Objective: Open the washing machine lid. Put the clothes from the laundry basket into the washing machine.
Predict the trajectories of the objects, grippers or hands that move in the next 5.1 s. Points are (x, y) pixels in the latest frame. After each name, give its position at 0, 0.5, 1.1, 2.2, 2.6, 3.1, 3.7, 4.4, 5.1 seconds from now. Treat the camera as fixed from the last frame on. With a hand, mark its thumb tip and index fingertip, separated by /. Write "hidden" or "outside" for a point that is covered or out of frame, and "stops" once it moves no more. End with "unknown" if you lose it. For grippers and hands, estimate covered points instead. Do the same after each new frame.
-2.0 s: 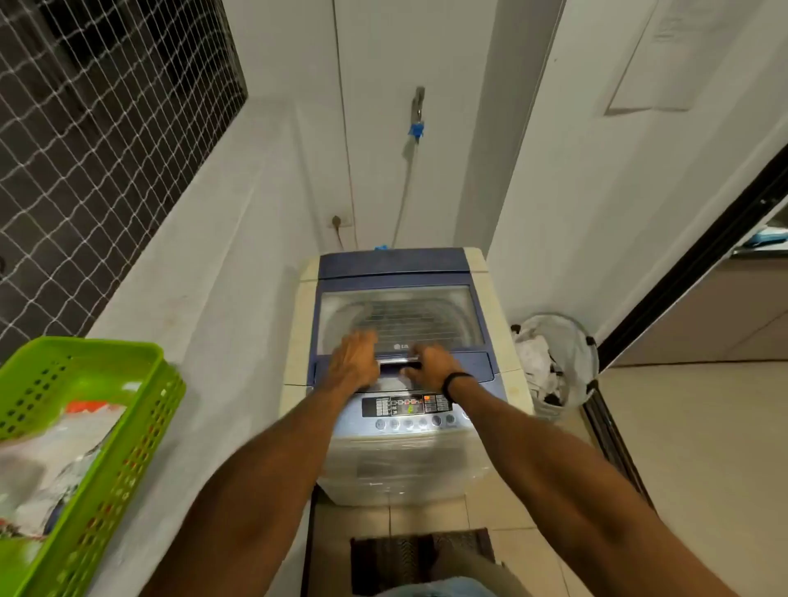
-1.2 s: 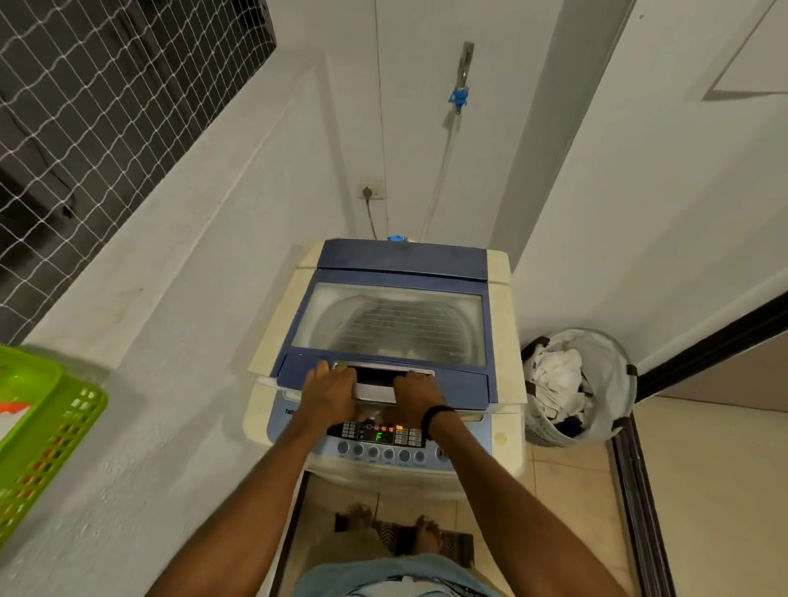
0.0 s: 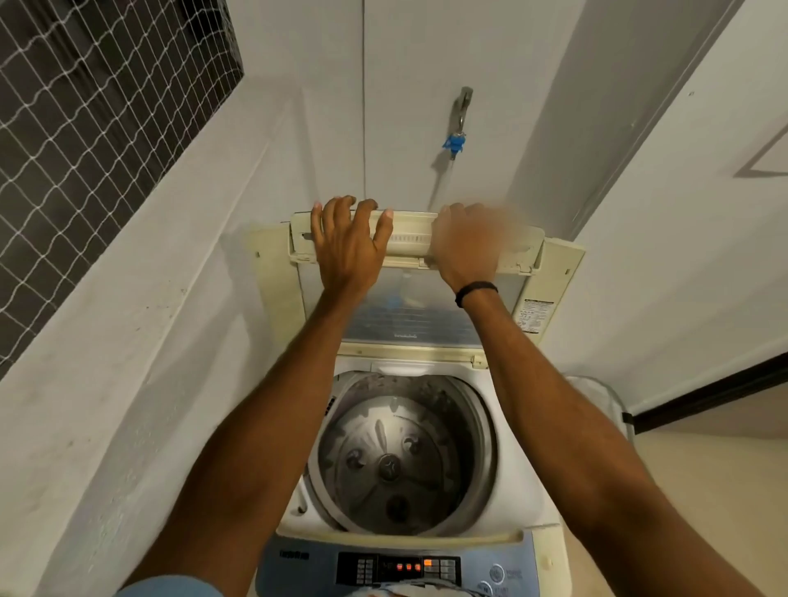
washing machine lid: (409, 289) (408, 285) (407, 284) (376, 280) stops
small white garment: hidden hidden hidden hidden hidden (609, 395) (551, 410) (575, 417) (587, 439)
left hand: (384, 214)/(368, 212) (384, 234)/(354, 201) (389, 295)/(358, 249) (524, 497)/(524, 486) (634, 510)/(633, 503) (585, 451)/(580, 457) (541, 427)/(537, 428) (574, 407)/(568, 407) (582, 459)/(591, 448)
right hand: (451, 209)/(452, 228) (439, 242)/(468, 216) (439, 343)/(463, 293) (582, 515)/(571, 516) (668, 538)/(669, 557) (630, 472)/(630, 474) (554, 417)/(567, 425) (592, 441)/(602, 446) (591, 435)/(579, 438)

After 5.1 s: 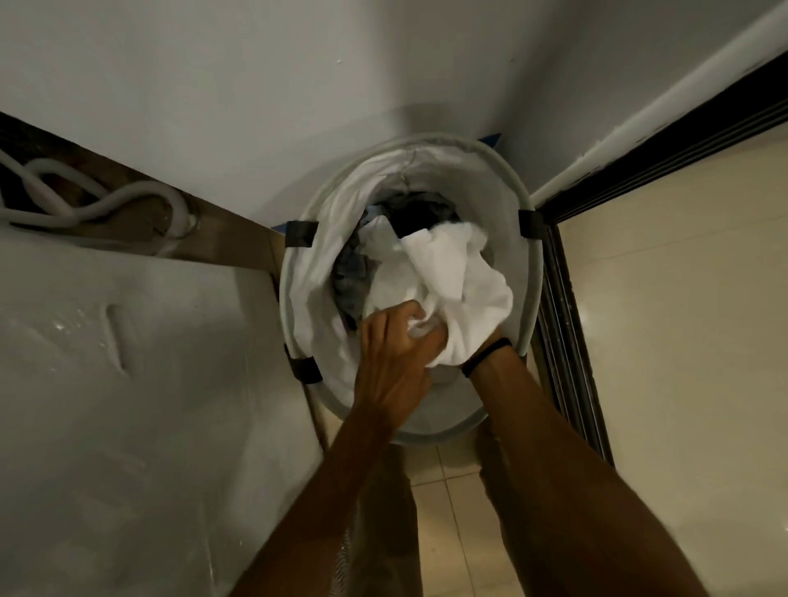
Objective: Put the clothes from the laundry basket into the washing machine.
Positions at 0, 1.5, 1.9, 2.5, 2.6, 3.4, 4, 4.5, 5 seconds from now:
small white garment: (443, 289) hidden outside outside stops
white garment: hidden hidden hidden (367, 275) (367, 275) (367, 275) (373, 284) (364, 347) (334, 437)

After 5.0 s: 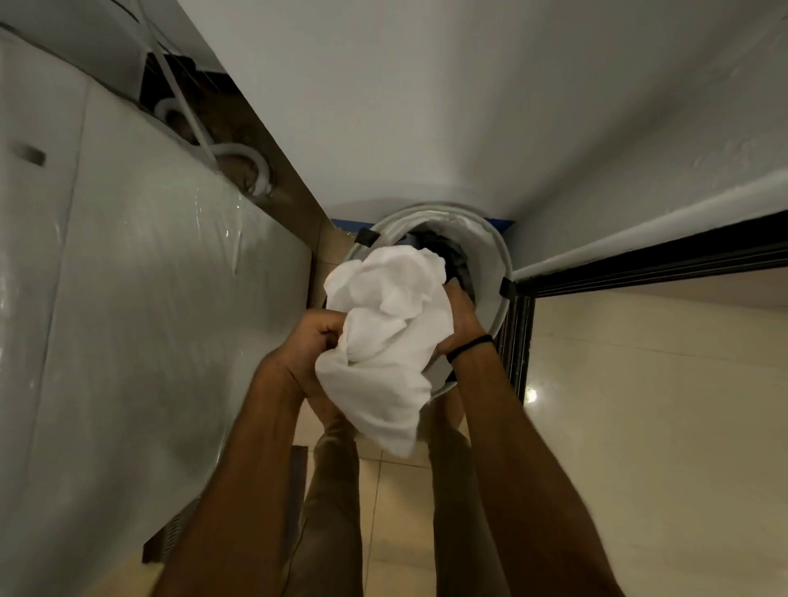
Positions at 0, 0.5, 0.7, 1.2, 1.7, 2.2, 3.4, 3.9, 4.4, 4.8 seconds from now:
white garment: (385, 332) (369, 290) (342, 235) hidden outside outside hidden hidden (45, 313) (45, 313)
cream garment: (407, 349) (407, 349) (407, 349) (407, 349) (407, 349) (407, 349) (429, 328) (416, 322) (366, 322) (151, 179)
left hand: (357, 328)/(360, 342) (177, 319)/(154, 293) (235, 421)/(170, 260) unknown
right hand: (441, 279)/(417, 279) (485, 231)/(423, 209) (370, 71)/(167, 105) unknown

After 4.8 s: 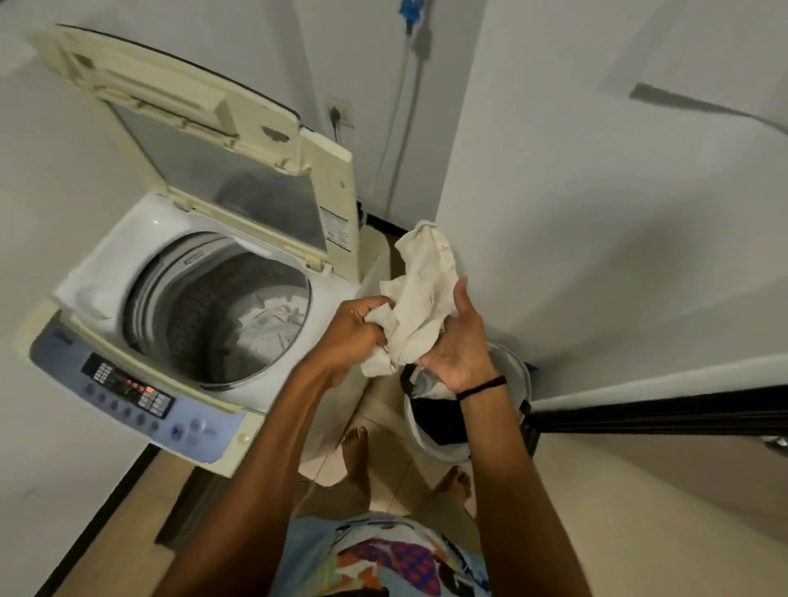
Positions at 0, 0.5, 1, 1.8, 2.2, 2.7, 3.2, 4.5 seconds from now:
cream garment: (415, 299) (303, 284) (242, 294) (255, 328) stops
large white garment: (431, 384) (431, 384) (431, 384) (431, 384) (431, 384) (455, 386) (456, 388) (481, 309)
left hand: (374, 344)/(396, 326) (222, 314)/(233, 316) (183, 297)/(169, 295) (322, 325)/(321, 317) (428, 375)/(427, 372) (442, 391)/(439, 391) (448, 410)/(438, 392) (473, 236)/(461, 238)
right hand: (441, 280)/(406, 286) (276, 288)/(278, 262) (208, 299)/(219, 280) (341, 317)/(334, 319) (454, 385)/(452, 384) (459, 394)/(467, 394) (475, 388)/(470, 395) (576, 213)/(573, 262)

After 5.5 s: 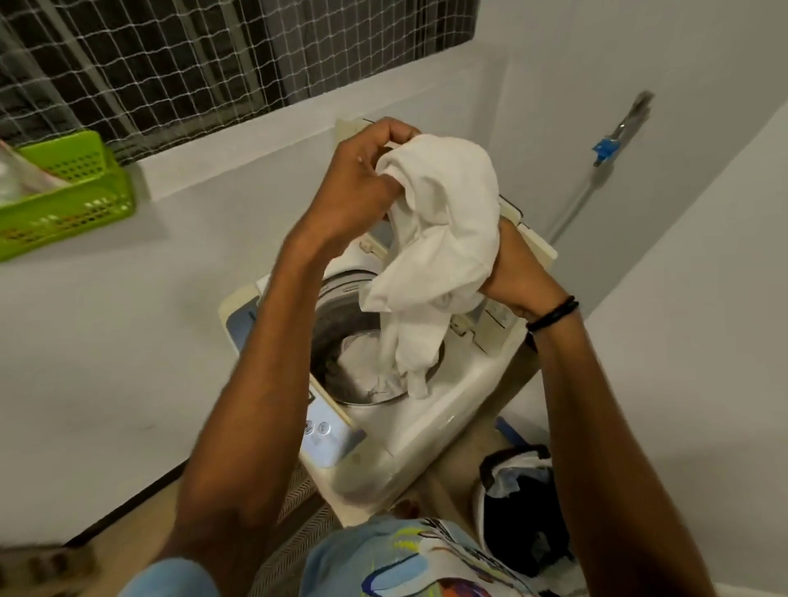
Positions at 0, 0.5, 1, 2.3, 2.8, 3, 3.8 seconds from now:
large white garment: (433, 246) (374, 323) (391, 367) stops
black garment: (523, 523) (523, 523) (523, 523) (525, 511) (539, 511) (541, 514) (567, 514)
left hand: (421, 172)/(425, 152) (348, 282)/(349, 272) (402, 346)/(412, 339) (504, 503)/(505, 500) (516, 500)/(514, 509) (537, 497)/(525, 513) (650, 504)/(645, 504)
right hand: (434, 264)/(445, 220) (371, 319)/(384, 282) (447, 351)/(443, 345) (540, 509)/(562, 509) (538, 515)/(540, 528) (535, 518)/(537, 533) (604, 508)/(580, 515)

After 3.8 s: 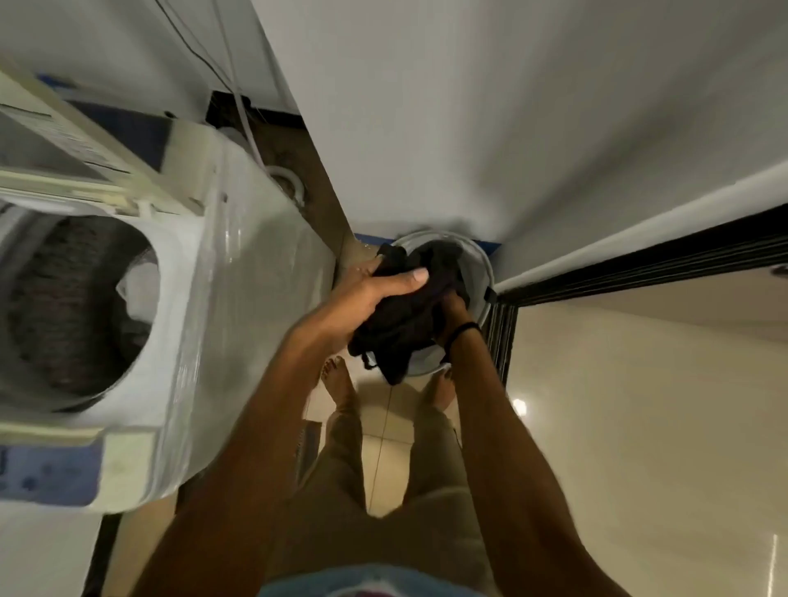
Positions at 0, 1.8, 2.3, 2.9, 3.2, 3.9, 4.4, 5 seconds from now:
black garment: (404, 310) outside (95, 322) stops
navy, blue and white garment: (409, 303) (409, 303) (409, 303) (409, 303) (409, 303) (411, 318) (410, 304) (412, 315)
left hand: (424, 278)/(427, 276) outside outside (298, 267)/(298, 276) (380, 313)/(377, 309) (399, 324)/(394, 324) (396, 322)/(399, 317) (398, 346)/(376, 328)
right hand: (435, 277)/(425, 294) outside (59, 265)/(59, 260) (357, 298)/(350, 298) (423, 322)/(420, 323) (414, 324)/(423, 321) (427, 315)/(424, 310) (451, 307)/(451, 306)

